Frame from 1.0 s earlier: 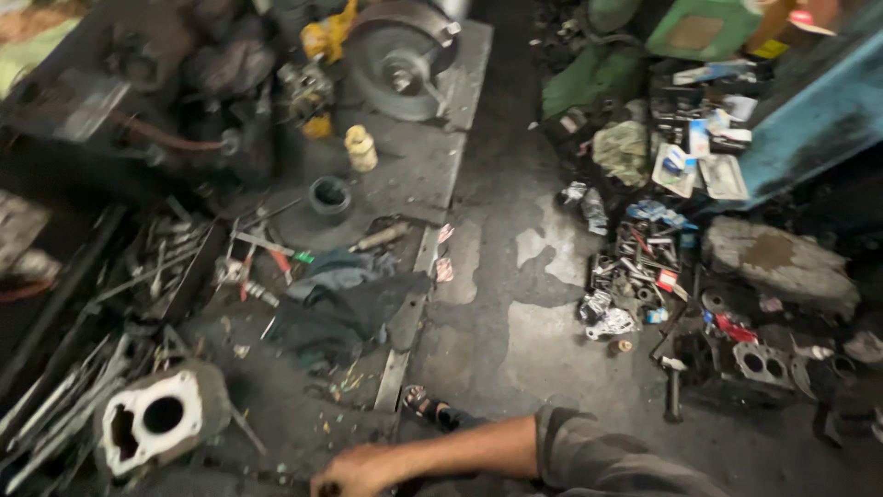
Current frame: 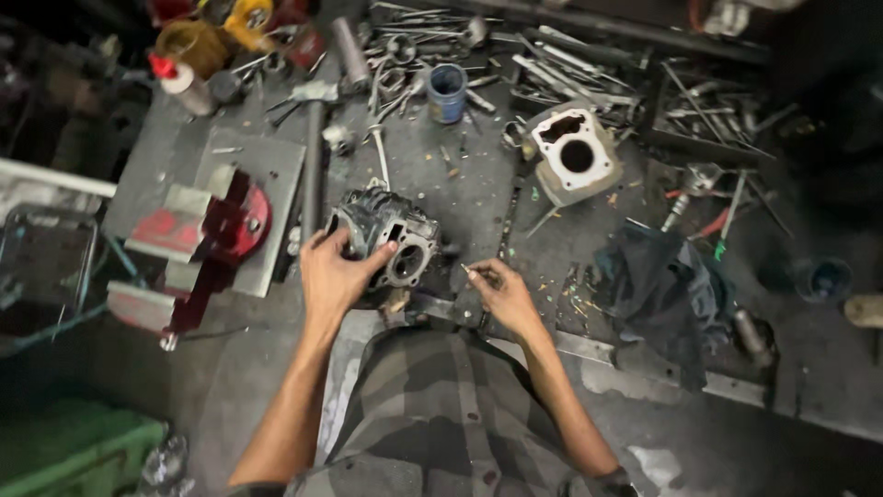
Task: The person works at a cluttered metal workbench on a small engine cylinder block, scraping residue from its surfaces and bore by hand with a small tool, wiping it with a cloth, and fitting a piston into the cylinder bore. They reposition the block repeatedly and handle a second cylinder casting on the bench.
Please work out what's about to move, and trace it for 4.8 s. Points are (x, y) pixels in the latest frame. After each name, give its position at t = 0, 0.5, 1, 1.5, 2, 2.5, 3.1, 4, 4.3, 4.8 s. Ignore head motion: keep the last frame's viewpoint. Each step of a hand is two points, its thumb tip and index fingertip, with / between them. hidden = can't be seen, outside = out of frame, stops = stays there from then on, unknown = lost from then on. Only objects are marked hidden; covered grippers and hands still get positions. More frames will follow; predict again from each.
dark finned engine cylinder head: (388, 237) (348, 247) (352, 244) (360, 238) stops
small metal scraper: (473, 273) (412, 259) (405, 261) (419, 253) (416, 272) (411, 261) (410, 268) (401, 264) (403, 265) (415, 257)
left hand: (392, 247)/(356, 247) (346, 229)/(323, 244) (363, 234)/(327, 242) (370, 232)/(325, 197) stops
right hand: (471, 275)/(469, 271) (412, 265)/(414, 259) (404, 260)/(412, 256) (419, 258)/(427, 256) (409, 271)/(418, 270) (407, 267)/(416, 268) (409, 267)/(418, 264) (402, 269)/(404, 260) (406, 268)/(407, 256) (410, 264)/(419, 263)

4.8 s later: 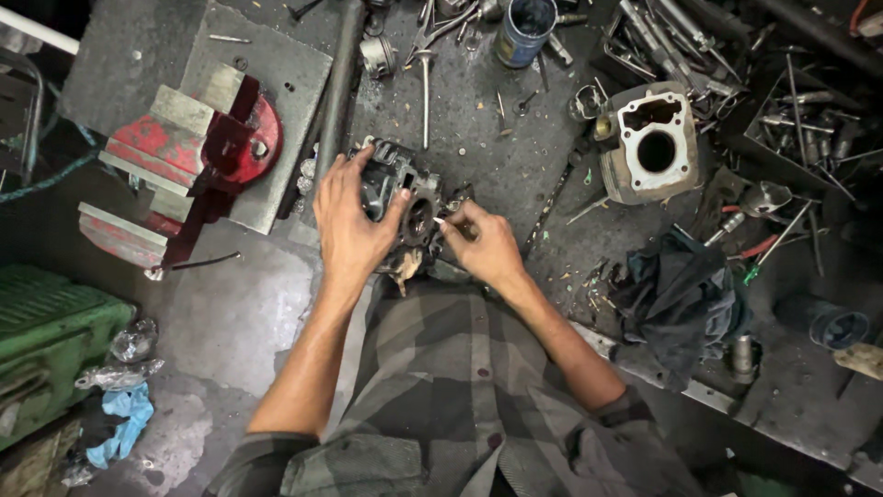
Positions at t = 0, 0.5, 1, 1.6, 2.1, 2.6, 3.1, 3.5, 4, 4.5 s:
small metal scraper: (446, 224) (431, 231) (435, 225) (433, 227) (452, 204) (432, 228) (457, 191) (438, 209) (440, 221) (443, 218)
right hand: (439, 231)/(449, 230) (435, 227)/(441, 218) (439, 231)/(447, 225) (437, 219)/(441, 212) (453, 206)/(460, 202) (438, 223)/(442, 216) (451, 197)/(460, 192) (434, 224)/(441, 218) (435, 228)/(441, 218) (442, 226)/(453, 223)

